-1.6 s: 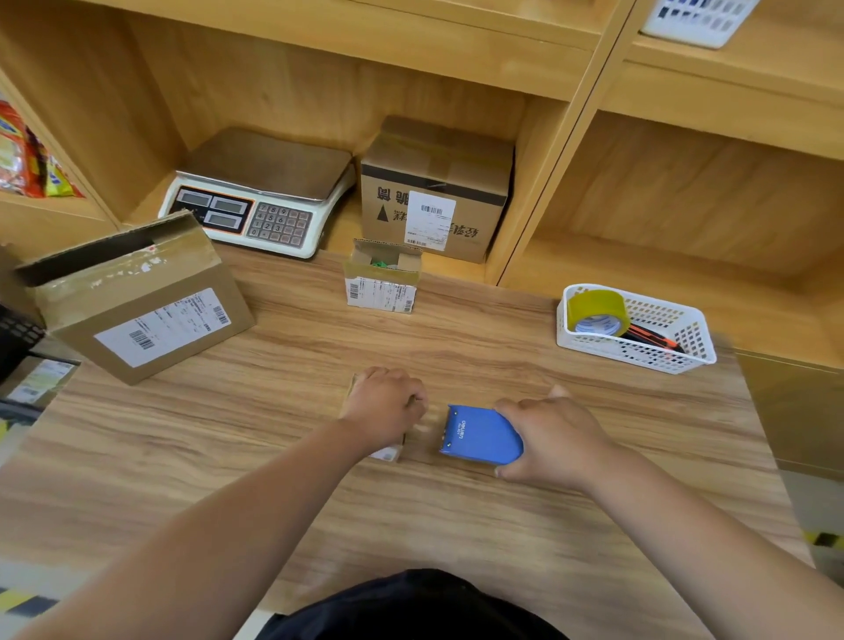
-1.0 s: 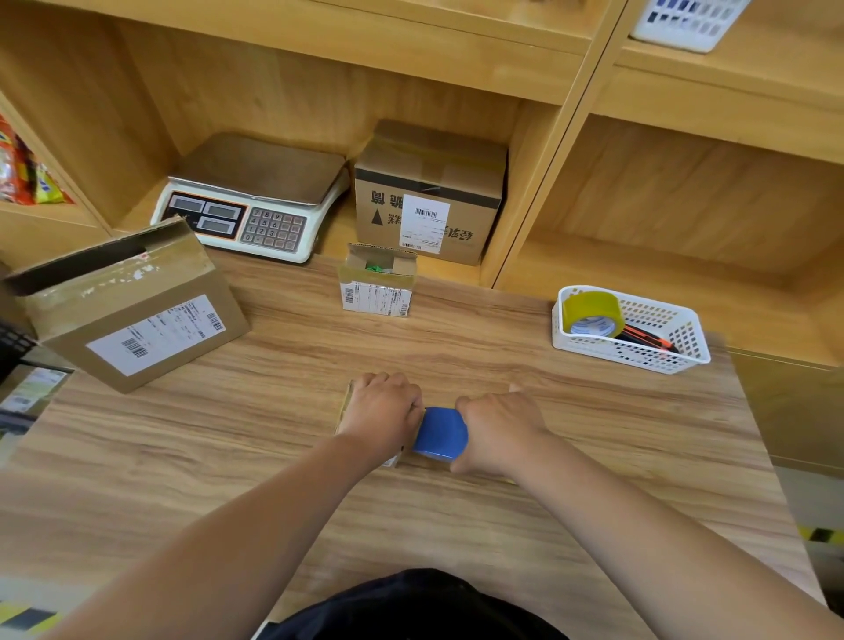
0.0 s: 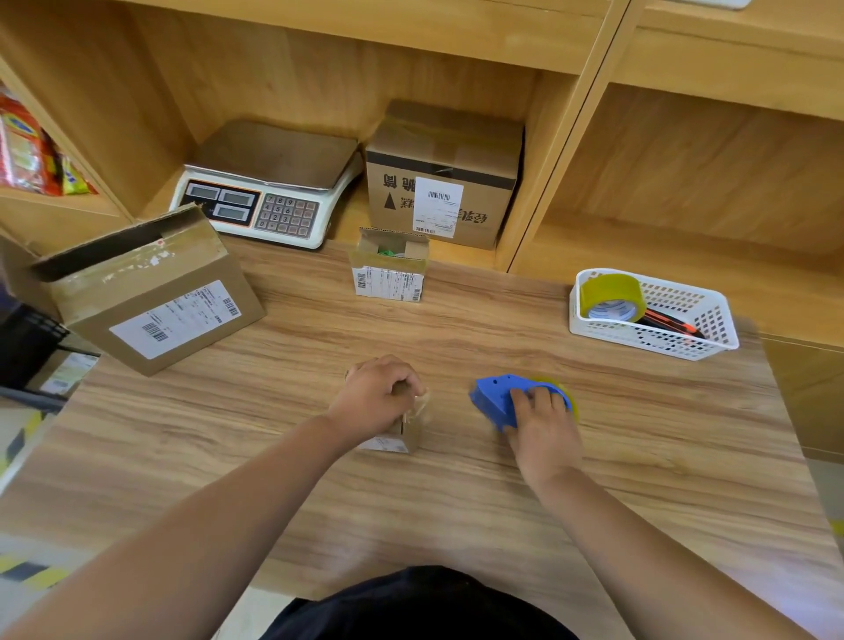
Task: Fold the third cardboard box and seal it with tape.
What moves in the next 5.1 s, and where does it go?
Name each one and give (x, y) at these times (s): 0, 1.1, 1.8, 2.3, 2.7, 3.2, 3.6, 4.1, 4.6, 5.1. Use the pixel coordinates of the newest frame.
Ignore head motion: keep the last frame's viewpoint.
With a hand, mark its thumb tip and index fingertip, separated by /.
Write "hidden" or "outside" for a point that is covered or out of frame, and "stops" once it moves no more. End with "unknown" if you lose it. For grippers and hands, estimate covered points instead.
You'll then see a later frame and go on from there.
small taped cardboard box: (393, 421) (379, 414) (357, 413) (358, 421) (368, 418) (362, 419) (363, 419) (360, 416) (364, 413) (381, 409)
left hand: (409, 394)/(423, 397) (385, 406)/(377, 344) (339, 408)/(340, 369) (341, 439)/(346, 405) (338, 437)/(344, 404) (318, 427)/(340, 409) (310, 437)/(343, 416) (288, 443)/(331, 421) (332, 421)/(299, 377) (384, 451)/(348, 360)
right hand: (512, 446)/(519, 407) (402, 391)/(408, 400) (367, 413)/(392, 385) (351, 448)/(366, 410) (386, 440)/(401, 407) (389, 439)/(398, 401) (417, 451)/(375, 413) (388, 440)/(394, 419) (378, 417)/(399, 394) (369, 417)/(406, 345)

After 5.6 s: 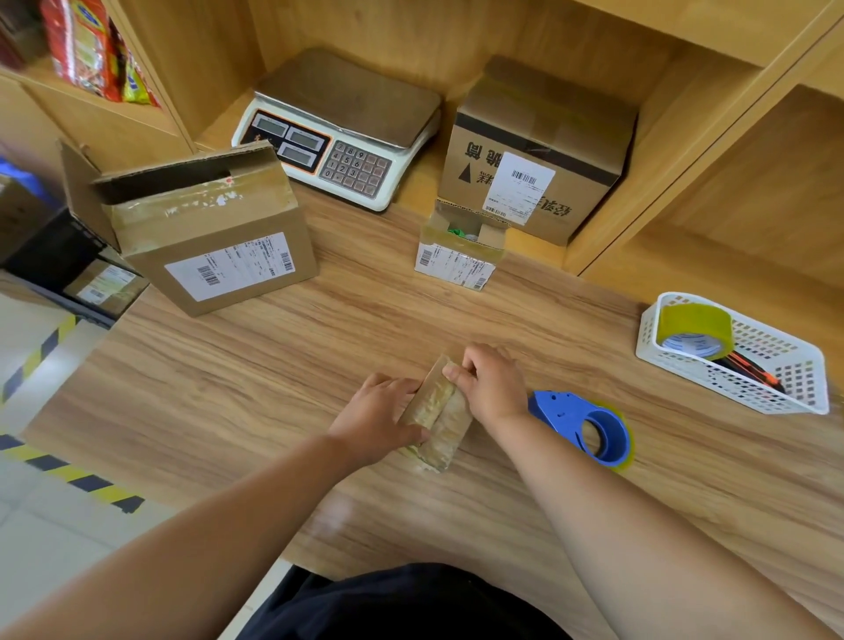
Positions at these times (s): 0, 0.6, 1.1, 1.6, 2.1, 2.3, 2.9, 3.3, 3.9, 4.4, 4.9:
small taped cardboard box: (440, 413) (444, 413) (442, 386) (445, 383) (435, 385) (437, 386) (434, 383) (439, 384) (434, 387) stops
left hand: (431, 427)/(426, 375) (437, 432)/(422, 374) (456, 409)/(398, 339) (440, 393)/(416, 319) (448, 360)/(450, 337) (453, 341)/(452, 341) (433, 324)/(445, 335) (439, 331)/(449, 338) (423, 350)/(424, 354) (415, 414)/(416, 369) (415, 414)/(413, 368)
right hand: (443, 366)/(469, 375) (469, 372)/(466, 369) (449, 375)/(450, 369) (442, 385)/(484, 332) (449, 360)/(463, 359) (458, 348)/(470, 362) (448, 338)/(468, 360) (468, 349)/(468, 360) (452, 388)/(459, 364) (424, 410)/(469, 355) (447, 353)/(458, 352)

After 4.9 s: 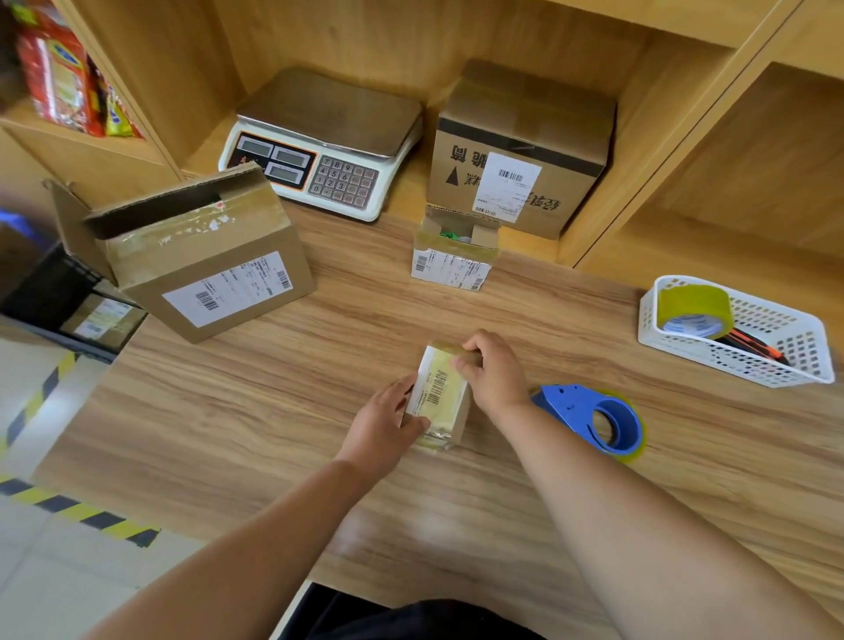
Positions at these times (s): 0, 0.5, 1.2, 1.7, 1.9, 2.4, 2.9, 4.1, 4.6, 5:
small taped cardboard box: (440, 395) (438, 393) (439, 394) (441, 395) (444, 397) (449, 386) (455, 404) (451, 408) (458, 407) (453, 412)
left hand: (425, 420)/(419, 374) (423, 419)/(421, 375) (424, 418)/(419, 373) (424, 415)/(422, 377) (425, 415)/(425, 384) (433, 373)/(427, 360) (439, 418)/(436, 338) (461, 368)/(455, 361) (455, 358)/(458, 367) (442, 356)/(432, 365)
right hand: (451, 357)/(462, 354) (412, 408)/(462, 341) (446, 338)/(472, 354) (450, 361)/(454, 351) (456, 360)/(465, 346) (453, 384)/(465, 348) (448, 428)/(479, 355) (469, 365)/(477, 379) (481, 364)/(472, 372) (482, 375)/(470, 376)

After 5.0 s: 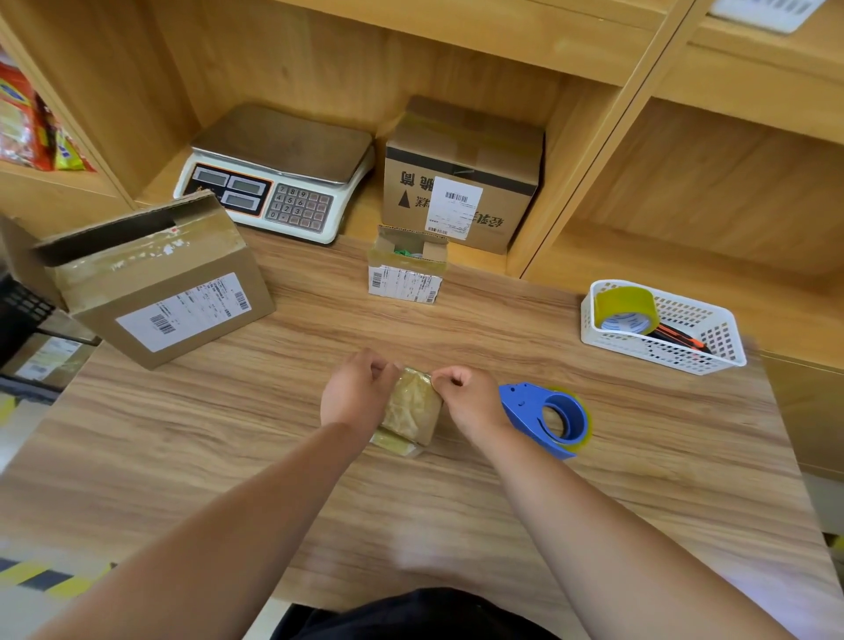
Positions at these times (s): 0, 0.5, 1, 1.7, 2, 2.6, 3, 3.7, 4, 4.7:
small taped cardboard box: (409, 412) (420, 400) (411, 401) (398, 405) (399, 405) (405, 404) (398, 405) (362, 378) (362, 370) (344, 371)
left hand: (395, 359)/(387, 369) (388, 399)/(392, 388) (392, 410)/(383, 408) (396, 387)/(357, 386) (384, 383)/(361, 392) (352, 380)/(361, 385) (343, 375)/(358, 394) (324, 371)/(323, 397) (328, 361)/(328, 385) (302, 343)/(296, 377)
right hand: (434, 374)/(423, 377) (398, 430)/(396, 432) (402, 401)/(456, 363) (407, 381)/(443, 386) (413, 381)/(438, 397) (441, 388)/(423, 397) (443, 383)/(439, 417) (396, 394)/(385, 387) (397, 384)/(399, 378) (355, 398)/(365, 359)

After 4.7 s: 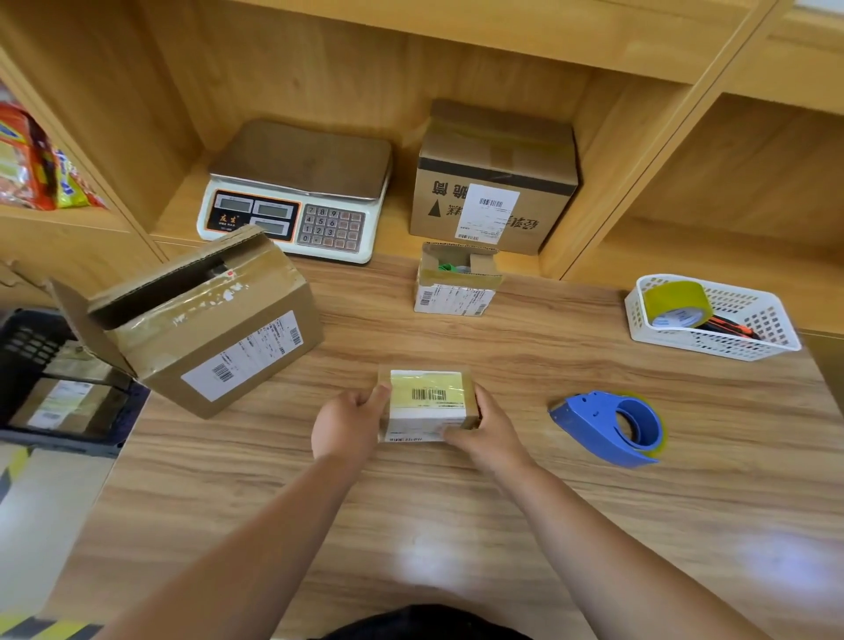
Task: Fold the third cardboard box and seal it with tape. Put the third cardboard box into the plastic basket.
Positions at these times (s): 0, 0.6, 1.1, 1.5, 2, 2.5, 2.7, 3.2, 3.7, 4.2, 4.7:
small taped cardboard box: (427, 405) (422, 427) (283, 560) outside outside outside outside outside outside (49, 354) (55, 344)
left hand: (381, 381)/(378, 417) (388, 466)/(377, 432) outside outside outside outside outside outside outside outside/(5, 345) (7, 353)/(14, 333)
right hand: (442, 432)/(446, 390) (445, 431)/(465, 431) (315, 578)/(317, 557) outside outside outside outside outside outside (27, 354)/(44, 351) (31, 353)/(51, 340)

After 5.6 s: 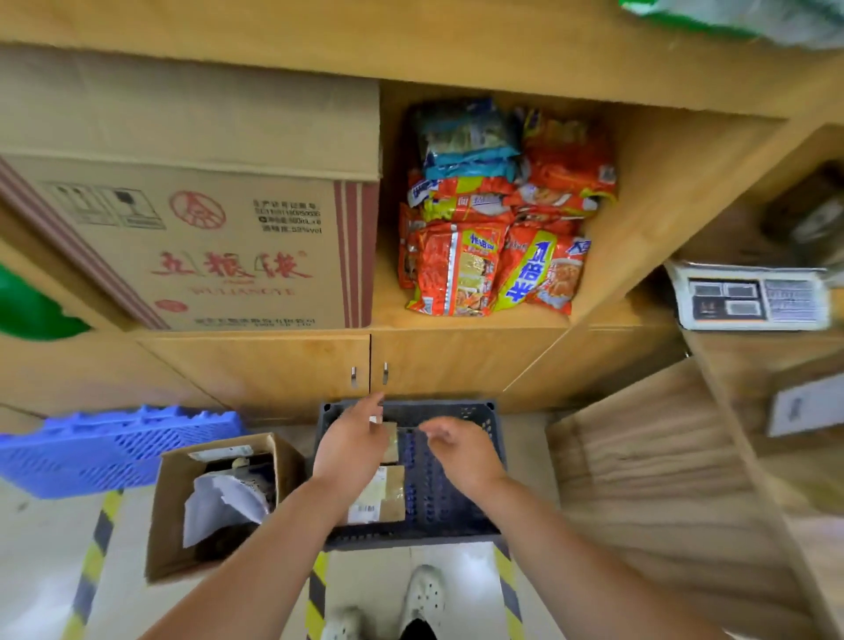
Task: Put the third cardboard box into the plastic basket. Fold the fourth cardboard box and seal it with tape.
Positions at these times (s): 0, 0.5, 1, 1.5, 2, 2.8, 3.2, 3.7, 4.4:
medium open cardboard box with white label: (802, 396) (802, 396) (802, 396) (802, 396) (802, 396) (822, 407) (843, 416) outside outside
left hand: (379, 418)/(380, 383) (509, 477)/(514, 450) outside outside outside outside outside outside outside
right hand: (433, 439)/(418, 431) (595, 521)/(575, 506) outside outside outside outside outside outside outside

